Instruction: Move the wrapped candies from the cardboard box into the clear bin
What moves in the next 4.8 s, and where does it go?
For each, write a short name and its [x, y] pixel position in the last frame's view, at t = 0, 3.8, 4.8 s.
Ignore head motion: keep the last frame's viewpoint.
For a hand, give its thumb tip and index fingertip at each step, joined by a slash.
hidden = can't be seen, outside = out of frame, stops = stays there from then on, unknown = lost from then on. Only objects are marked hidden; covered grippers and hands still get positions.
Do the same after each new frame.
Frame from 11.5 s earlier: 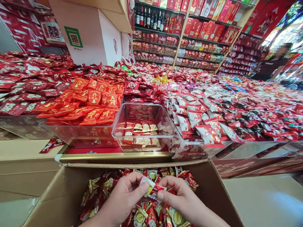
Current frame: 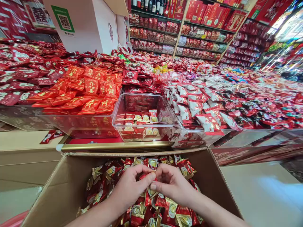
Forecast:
left hand: [156, 174]/[155, 176] [147, 204]/[151, 179] [151, 177]/[150, 167]
right hand: [151, 188]/[157, 181] [150, 197]/[151, 196] [153, 180]/[157, 179]

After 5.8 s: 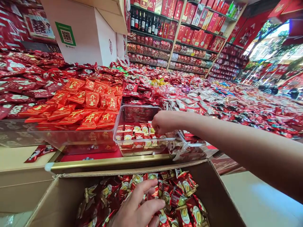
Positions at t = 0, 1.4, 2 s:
left hand: [147, 215]/[163, 207] outside [159, 193]/[162, 195]
right hand: [161, 130]/[158, 132] outside/[156, 211] [157, 213]/[156, 212]

